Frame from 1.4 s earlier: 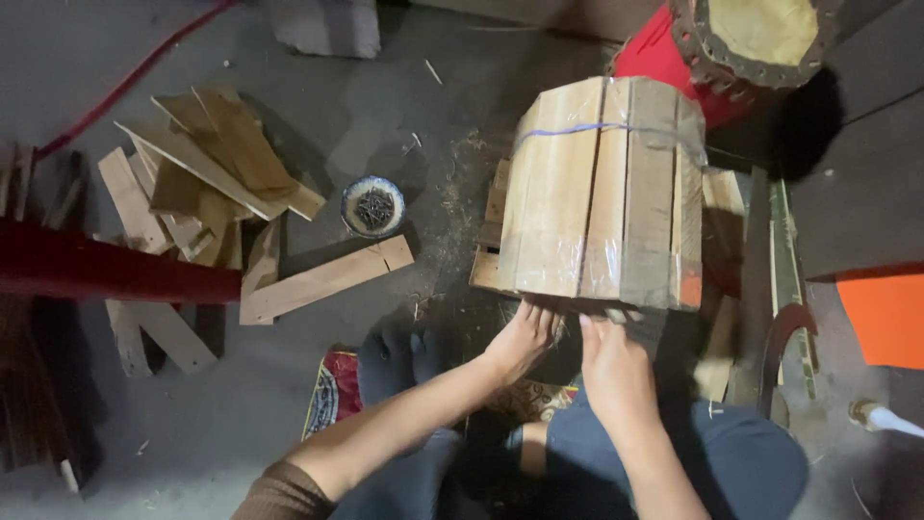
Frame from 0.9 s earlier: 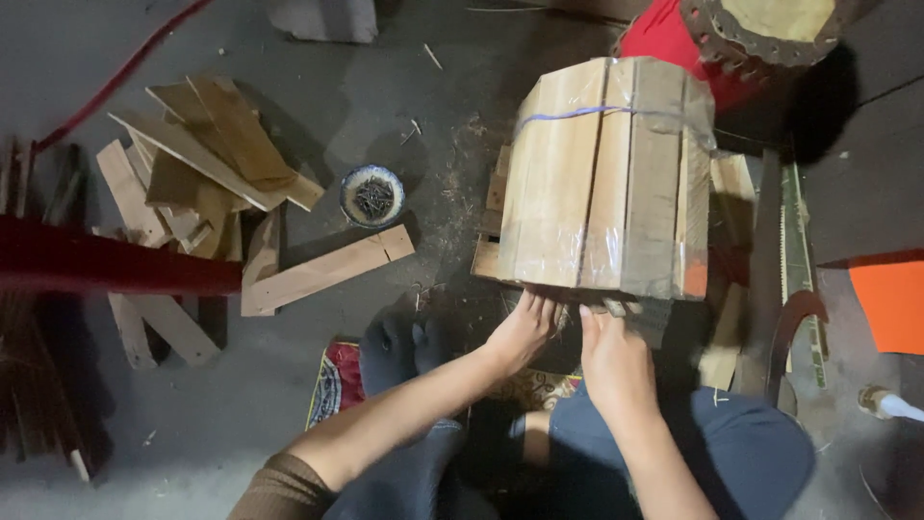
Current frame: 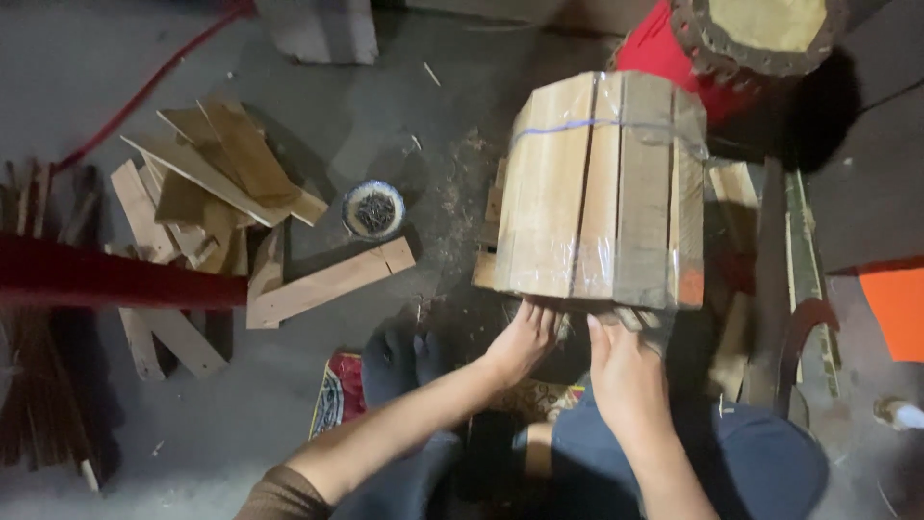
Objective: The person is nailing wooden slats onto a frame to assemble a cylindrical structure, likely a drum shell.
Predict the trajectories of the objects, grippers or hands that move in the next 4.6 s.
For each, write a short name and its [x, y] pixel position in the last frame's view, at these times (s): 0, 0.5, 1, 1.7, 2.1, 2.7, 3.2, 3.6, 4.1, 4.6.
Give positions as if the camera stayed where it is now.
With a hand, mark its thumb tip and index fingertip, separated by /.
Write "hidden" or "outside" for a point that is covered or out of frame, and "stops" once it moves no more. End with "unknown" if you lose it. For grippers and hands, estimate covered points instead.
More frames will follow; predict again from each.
right hand: [592, 327]/[603, 330] [594, 324]/[601, 339] [593, 329]/[600, 336] [587, 322]/[591, 342] [596, 324]/[602, 342] [604, 337]/[619, 346] [598, 325]/[607, 343] [601, 326]/[609, 354] [589, 330]/[591, 332] [588, 330]/[591, 333]

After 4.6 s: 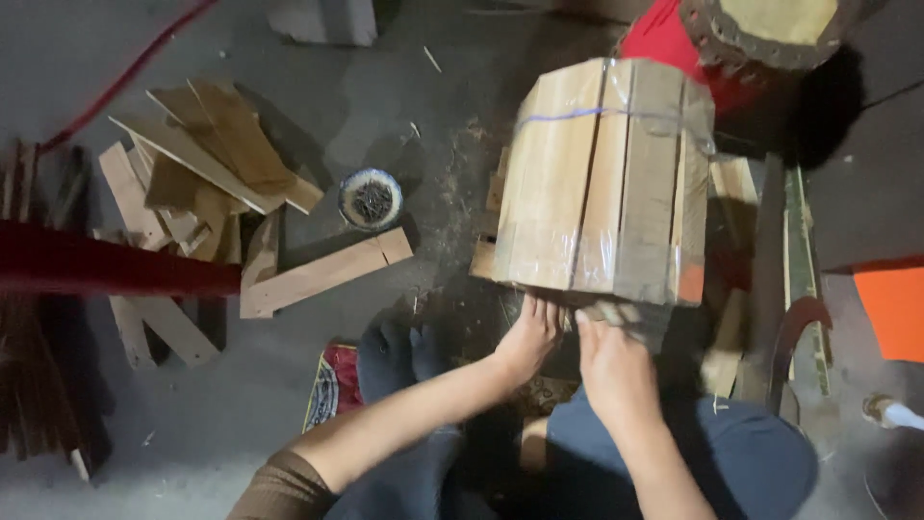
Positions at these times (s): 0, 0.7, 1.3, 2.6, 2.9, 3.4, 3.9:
claw hammer: [606, 313] [617, 309] [623, 310] [616, 313] [611, 307] [616, 364] [566, 363]
left hand: [556, 332]/[566, 290] [556, 331]/[566, 289] [555, 330]/[565, 288] [556, 333]/[567, 289] [555, 333]/[565, 288] [552, 334]/[567, 289] [529, 352]/[519, 349]
right hand: [586, 321]/[589, 324] [593, 313]/[605, 329] [595, 317]/[603, 339] [590, 319]/[591, 326] [586, 319]/[589, 322] [598, 380]/[609, 394] [551, 381]/[560, 382]

